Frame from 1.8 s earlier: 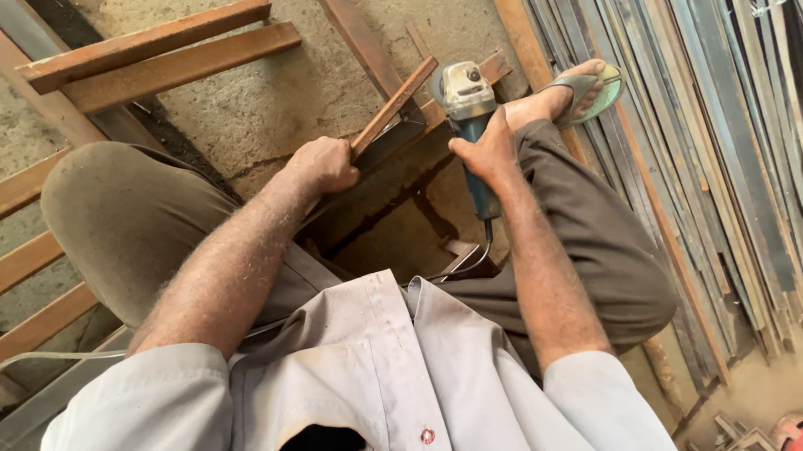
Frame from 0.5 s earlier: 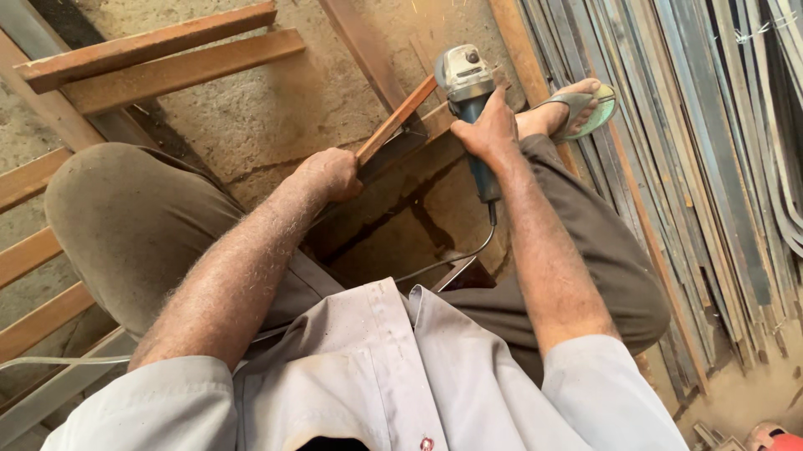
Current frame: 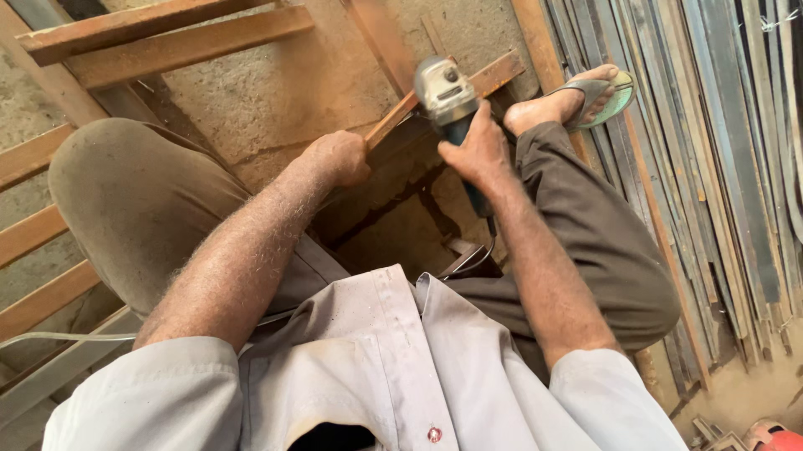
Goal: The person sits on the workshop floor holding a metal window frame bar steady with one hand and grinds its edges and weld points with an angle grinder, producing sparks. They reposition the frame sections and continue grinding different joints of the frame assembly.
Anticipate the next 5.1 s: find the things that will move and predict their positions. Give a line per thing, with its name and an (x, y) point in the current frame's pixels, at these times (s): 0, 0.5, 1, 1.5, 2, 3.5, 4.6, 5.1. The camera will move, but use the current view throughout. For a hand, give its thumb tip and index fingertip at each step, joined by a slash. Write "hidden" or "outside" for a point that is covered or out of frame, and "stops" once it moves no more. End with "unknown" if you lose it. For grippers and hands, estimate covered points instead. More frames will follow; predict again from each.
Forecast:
blue and silver corded angle grinder: (459, 128) (447, 138) (488, 124) (458, 151) (438, 154) (488, 131) (453, 153) (435, 162)
left hand: (360, 171)/(353, 166) (353, 165)/(352, 168) (350, 168)/(351, 169) (350, 170)/(350, 171) (350, 171)/(350, 171) (350, 170)/(351, 171) (331, 182)/(332, 183) (332, 185)/(330, 187)
right hand: (444, 143)/(480, 98) (436, 155)/(468, 110) (468, 132)/(502, 102) (447, 164)/(477, 124) (430, 173)/(455, 129) (471, 137)/(494, 106) (438, 167)/(468, 127) (424, 179)/(452, 134)

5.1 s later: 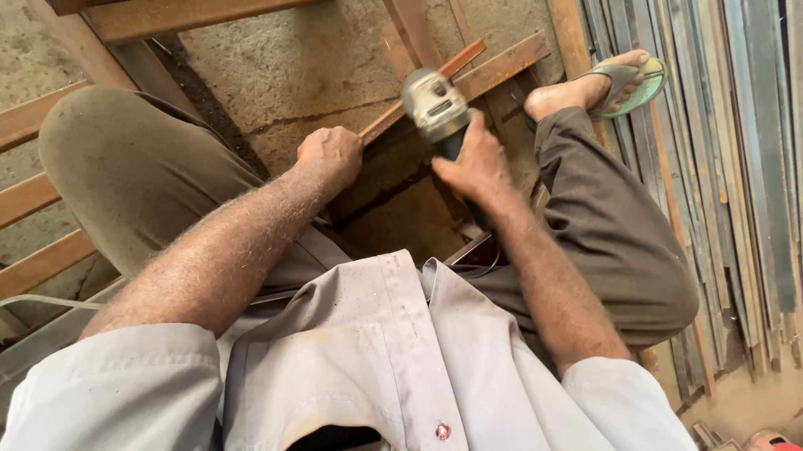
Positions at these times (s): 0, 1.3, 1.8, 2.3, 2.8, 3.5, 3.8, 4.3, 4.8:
blue and silver corded angle grinder: (450, 140) (505, 130) (520, 134) (526, 137) (529, 139) (505, 104) (498, 102) (501, 96) (477, 108)
short rusty metal bar: (399, 110) (407, 96) (402, 48) (366, 71) (369, 79) (403, 102) (402, 105) stops
left hand: (344, 159)/(342, 161) (387, 128)/(360, 118) (397, 60)/(389, 36) (350, 57)/(339, 44) (343, 80)/(335, 77) (366, 126)/(364, 127) (370, 130)/(371, 133) stops
right hand: (438, 158)/(470, 112) (482, 136)/(517, 107) (505, 124)/(524, 111) (509, 134)/(529, 118) (511, 136)/(534, 117) (487, 110)/(526, 80) (484, 109)/(526, 69) (485, 105)/(526, 64) (465, 124)/(506, 71)

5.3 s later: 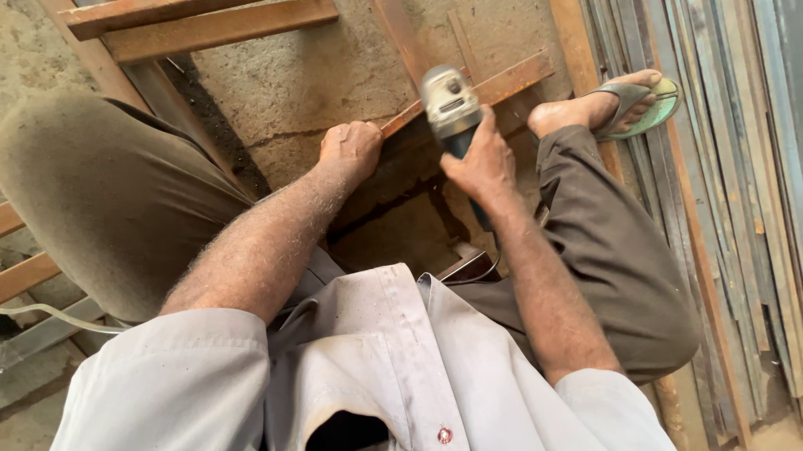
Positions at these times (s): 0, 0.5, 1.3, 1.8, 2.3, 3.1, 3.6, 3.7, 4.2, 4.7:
blue and silver corded angle grinder: (459, 138) (442, 153) (445, 152) (447, 146) (478, 125) (489, 142) (481, 130) (481, 124) (464, 119) (458, 143)
short rusty metal bar: (395, 124) (393, 124) (387, 125) (382, 127) (379, 125) (374, 108) (377, 122) (380, 122) (384, 129) (375, 133)
left hand: (364, 146)/(365, 147) (360, 149)/(360, 153) (354, 155)/(354, 154) (352, 158)/(348, 158) (349, 158)/(339, 154) (357, 150)/(339, 123) (354, 172)/(338, 150) (355, 168)/(341, 150) (361, 167)/(355, 156) (334, 173)/(321, 160)
right hand: (447, 157)/(489, 102) (434, 168)/(472, 111) (437, 171)/(477, 111) (436, 165)/(478, 106) (463, 132)/(514, 83) (472, 147)/(515, 110) (465, 138)/(509, 91) (464, 133)/(508, 87) (451, 132)/(495, 77) (441, 159)/(482, 103)

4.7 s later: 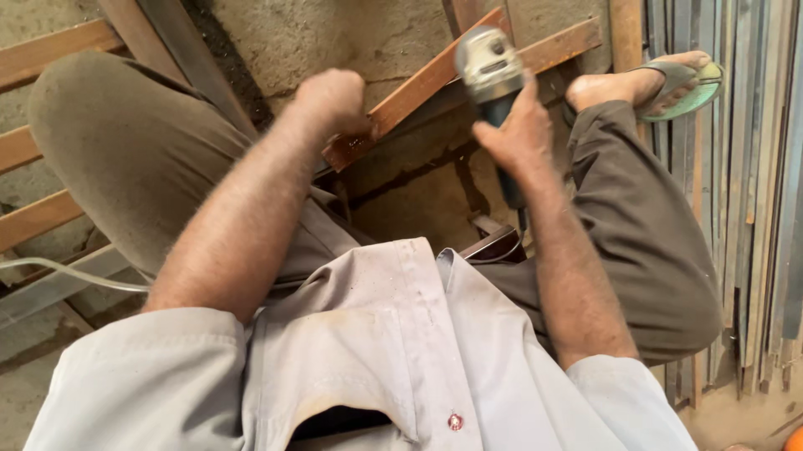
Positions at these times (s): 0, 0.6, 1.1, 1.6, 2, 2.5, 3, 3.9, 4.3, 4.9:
blue and silver corded angle grinder: (501, 110) (566, 113) (555, 101) (551, 94) (551, 92) (543, 93) (547, 92) (542, 95) (545, 97) (536, 109)
short rusty metal bar: (413, 91) (419, 78) (434, 88) (435, 89) (434, 90) (433, 90) (432, 89) (431, 92) (434, 91) (440, 90)
left hand: (366, 132)/(350, 117) (383, 108)/(386, 103) (385, 118)/(384, 112) (379, 126)/(380, 127) (378, 126)/(380, 128) (380, 125)/(381, 128) (379, 126)/(381, 127) (382, 128)/(382, 130) (385, 127)/(384, 129) (393, 124)/(392, 126)
right hand: (482, 126)/(532, 69) (544, 111)/(584, 93) (532, 106)/(580, 71) (534, 99)/(596, 57) (530, 100)/(590, 57) (526, 96)/(585, 51) (528, 96)/(585, 51) (522, 106)/(578, 55) (523, 105)/(580, 53) (515, 117)/(579, 65)

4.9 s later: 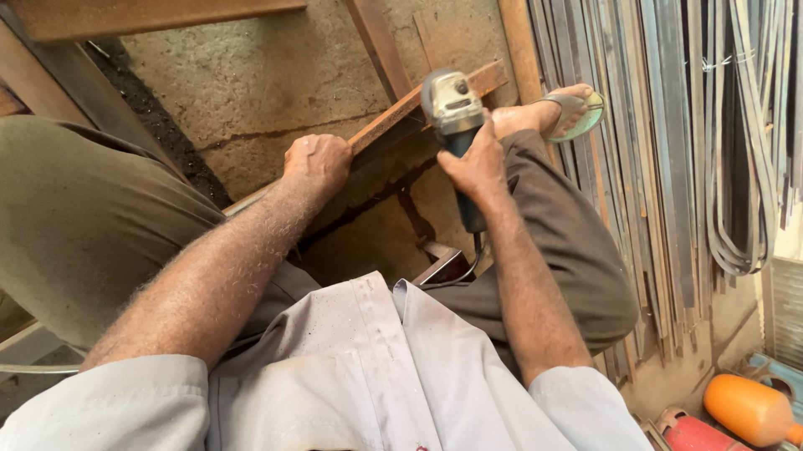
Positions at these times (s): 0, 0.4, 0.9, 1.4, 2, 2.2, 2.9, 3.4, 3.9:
blue and silver corded angle grinder: (460, 143) (474, 128) (478, 123) (479, 125) (464, 137) (447, 148) (463, 136) (454, 146) (455, 144)
left hand: (331, 165)/(330, 167) (335, 163)/(334, 164) (343, 160)/(341, 162) (347, 162)/(344, 164) (346, 159)/(342, 160) (345, 160)/(344, 159) (350, 156)/(350, 158) stops
right hand: (443, 151)/(490, 104) (455, 133)/(498, 96) (458, 124)/(499, 87) (457, 129)/(497, 94) (445, 145)/(491, 98) (432, 159)/(473, 110) (443, 142)/(493, 94) (437, 157)/(482, 111) (436, 151)/(483, 102)

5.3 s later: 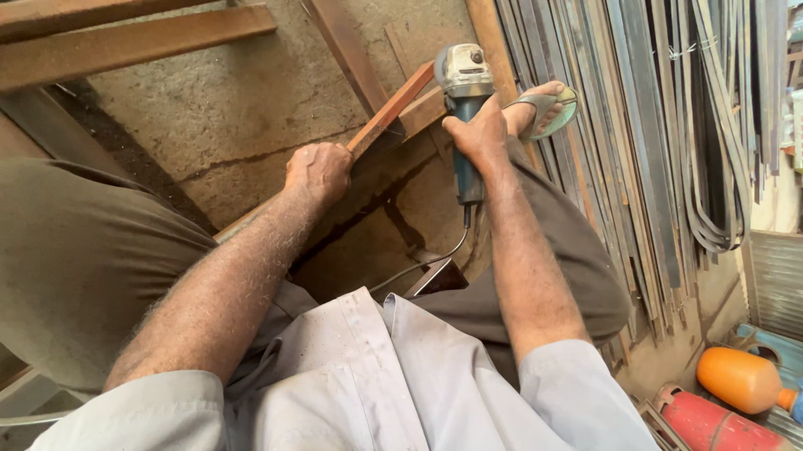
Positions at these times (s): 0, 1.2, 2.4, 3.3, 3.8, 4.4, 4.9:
blue and silver corded angle grinder: (467, 118) (418, 167) (546, 175) (502, 50) (499, 104) (545, 278) (532, 272)
left hand: (336, 168)/(335, 166) (334, 169)/(334, 166) (332, 169)/(300, 147) (266, 392)/(259, 400) (226, 383)/(214, 397) outside (300, 145)/(313, 140)
right hand: (442, 113)/(480, 83) (407, 179)/(448, 123) (528, 174)/(544, 150) (493, 28)/(498, 10) (485, 91)/(494, 77) (541, 262)/(549, 247) (524, 266)/(530, 255)

